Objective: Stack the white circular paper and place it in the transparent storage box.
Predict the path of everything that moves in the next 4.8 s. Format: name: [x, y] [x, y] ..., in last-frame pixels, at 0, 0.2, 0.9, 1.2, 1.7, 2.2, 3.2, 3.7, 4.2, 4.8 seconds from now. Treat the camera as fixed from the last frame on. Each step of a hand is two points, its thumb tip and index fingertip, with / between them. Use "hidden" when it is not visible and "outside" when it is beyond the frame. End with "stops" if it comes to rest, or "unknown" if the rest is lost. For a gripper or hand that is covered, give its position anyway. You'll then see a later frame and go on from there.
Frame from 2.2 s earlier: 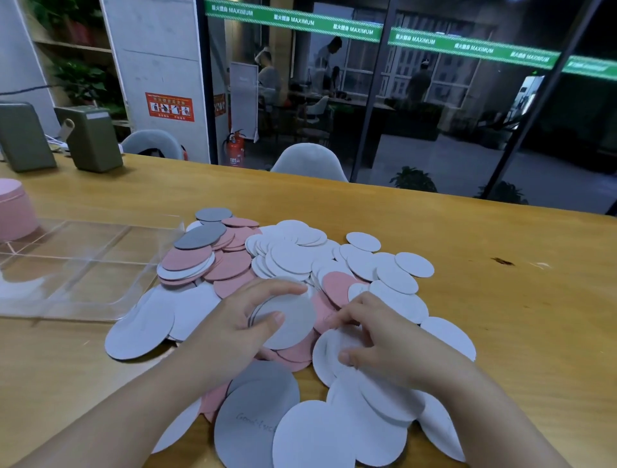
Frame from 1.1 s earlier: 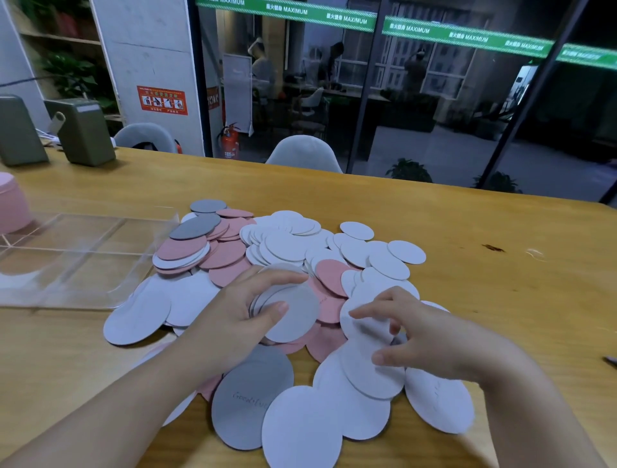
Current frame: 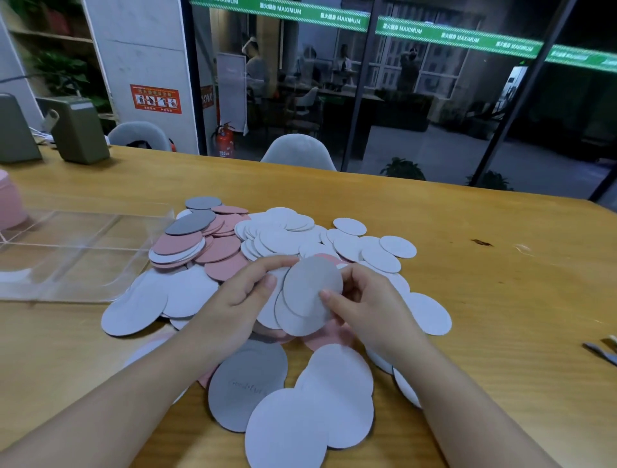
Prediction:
stack of white paper circles: [280, 299] [290, 309] [289, 309] [290, 310] [288, 305] [305, 322] [302, 327] [307, 327] [337, 309] [330, 310]
small bunch of white paper circles: [337, 394] [337, 394] [326, 393] [324, 394] [341, 328] [314, 331] hidden hidden hidden hidden
white paper circle: [286, 431] [286, 431] [281, 445] [296, 424] [324, 402] [324, 402] [402, 384] [433, 385] [373, 332] hidden
white paper circle: [407, 388] [407, 388] [407, 388] [407, 388] [407, 388] [407, 388] [423, 390] [430, 390] [373, 339] hidden
left hand: [276, 271]/[297, 258] [296, 296]/[303, 259] [288, 299]/[308, 264] [288, 299]/[308, 266] [288, 297]/[309, 263] [298, 295]/[325, 275] [310, 321]/[333, 281] [311, 317]/[338, 293] [346, 300]/[368, 282] [329, 308]/[346, 280]
right hand: [320, 289]/[325, 288] [310, 296]/[315, 296] [290, 452]/[316, 342] [305, 434]/[313, 342] [358, 330]/[346, 303] [326, 327]/[335, 310] [400, 377]/[403, 348] [429, 376]/[428, 332] [390, 327]/[393, 329] [406, 301]/[406, 279]

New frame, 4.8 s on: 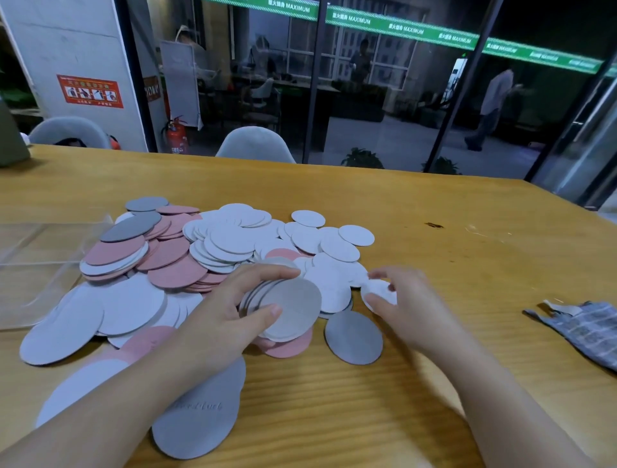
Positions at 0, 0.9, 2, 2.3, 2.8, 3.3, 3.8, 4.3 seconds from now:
stack of white paper circles: [284, 307] [279, 302] [281, 300] [280, 298] [279, 299] [273, 299] [279, 300] [282, 300]
white paper circle: [379, 293] [340, 288] hidden hidden hidden hidden hidden hidden
small bunch of white paper circles: hidden hidden [335, 262] [333, 260] [331, 271] [328, 281] [292, 302] hidden
left hand: [284, 305]/[298, 274] [284, 299]/[287, 268] [283, 295]/[289, 257] [282, 297]/[290, 261] [276, 298]/[286, 266] [276, 296]/[284, 260] [286, 307]/[294, 260] [289, 304]/[292, 261]
right hand: [364, 288]/[364, 267] [333, 284]/[327, 267] [341, 263]/[346, 242] [318, 278]/[330, 257] [336, 269]/[336, 268] [341, 262]/[337, 276] [308, 281]/[316, 280] [323, 293]/[328, 248]

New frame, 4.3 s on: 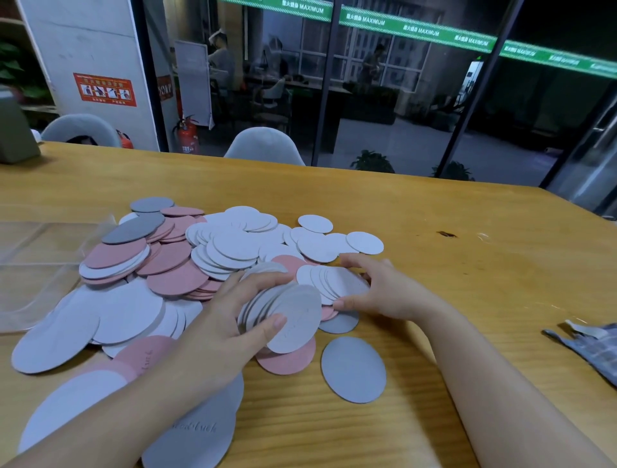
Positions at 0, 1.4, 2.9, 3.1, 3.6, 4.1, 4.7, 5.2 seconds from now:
stack of white paper circles: [284, 315] [281, 314] [268, 313] [267, 313] [278, 317] stops
white paper circle: [364, 242] [364, 242] [364, 242] [364, 242] [360, 243] [335, 246] [349, 258] [343, 260]
left hand: [291, 320]/[297, 273] [281, 327]/[290, 264] [281, 322]/[279, 258] [282, 320]/[280, 258] [283, 326]/[281, 266] stops
right hand: [328, 304]/[335, 256] [300, 331]/[299, 308] [339, 277]/[330, 285] [335, 286]/[335, 285] [337, 260]/[344, 238] [310, 263]/[322, 235] [325, 255]/[330, 222] [338, 274]/[351, 265]

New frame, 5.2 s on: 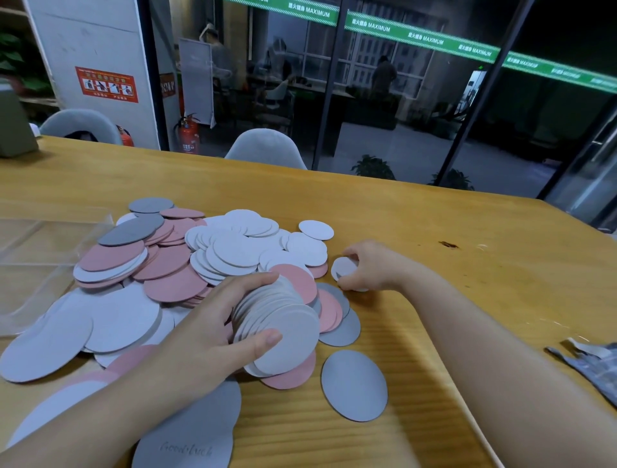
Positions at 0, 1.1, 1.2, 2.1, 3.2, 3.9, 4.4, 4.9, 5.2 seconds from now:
stack of white paper circles: [279, 327] [244, 295] [246, 296] [241, 290] [235, 298] [248, 296] [259, 313] [248, 322] [242, 325]
white paper circle: [344, 269] [308, 247] [308, 246] [315, 252] [286, 304] hidden hidden hidden hidden
white paper circle: [316, 230] [300, 225] [300, 225] hidden hidden hidden hidden hidden hidden
left hand: [282, 341]/[281, 274] [246, 305]/[241, 247] [248, 303]/[241, 248] [245, 291]/[232, 245] [247, 302]/[252, 251] [255, 318]/[258, 253] [250, 355]/[273, 262] [236, 349]/[242, 260] [231, 352]/[243, 270]
right hand: [339, 283]/[352, 274] [290, 256]/[299, 229] [290, 256]/[301, 228] [296, 278]/[317, 219] [257, 340]/[277, 256] [222, 340]/[263, 250] [247, 349]/[270, 260] [287, 318]/[262, 271] [309, 291]/[314, 286]

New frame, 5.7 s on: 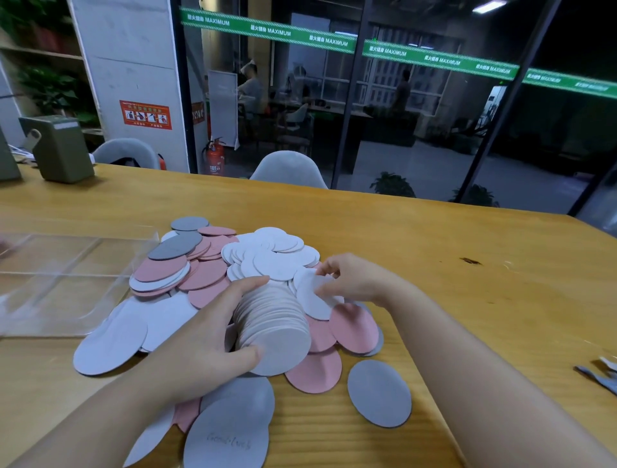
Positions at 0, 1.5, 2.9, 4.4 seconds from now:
stack of white paper circles: [273, 330] [275, 324] [220, 292] [193, 280]
small bunch of white paper circles: hidden hidden [302, 286] [263, 262]
left hand: [262, 355]/[275, 278] [284, 361]/[265, 264] [221, 321]/[210, 236] [191, 305]/[178, 230]
right hand: [317, 290]/[314, 279] [327, 340]/[336, 337] [287, 299]/[307, 288] [242, 279]/[265, 249]

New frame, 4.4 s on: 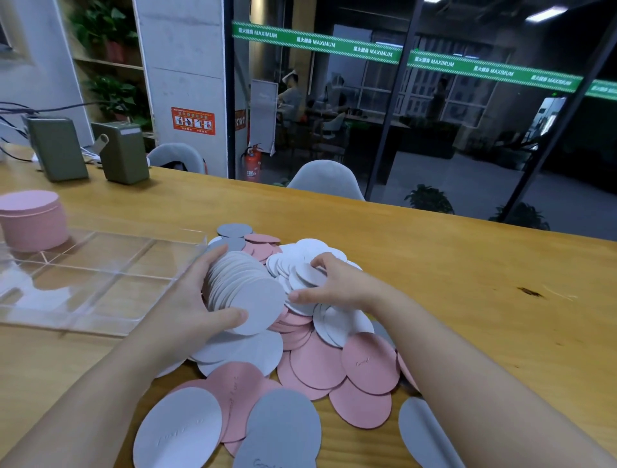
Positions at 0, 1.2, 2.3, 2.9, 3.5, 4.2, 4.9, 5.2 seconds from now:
small bunch of white paper circles: [308, 277] [306, 287] [276, 312] hidden hidden hidden hidden hidden
small bunch of white paper circles: hidden hidden [296, 273] [296, 273] [297, 280] [322, 291] [264, 304] [273, 307]
left hand: [243, 320]/[233, 240] [252, 310]/[225, 240] [260, 321]/[226, 239] [255, 317]/[231, 242] [251, 316]/[232, 244] [252, 309]/[228, 244] [261, 318]/[223, 241] [259, 314]/[225, 240]
right hand: [288, 293]/[310, 262] [286, 320]/[300, 254] [282, 312]/[289, 299] [290, 302]/[291, 303] [282, 302]/[293, 271] [292, 319]/[308, 255] [226, 349]/[266, 250] [283, 321]/[297, 263]

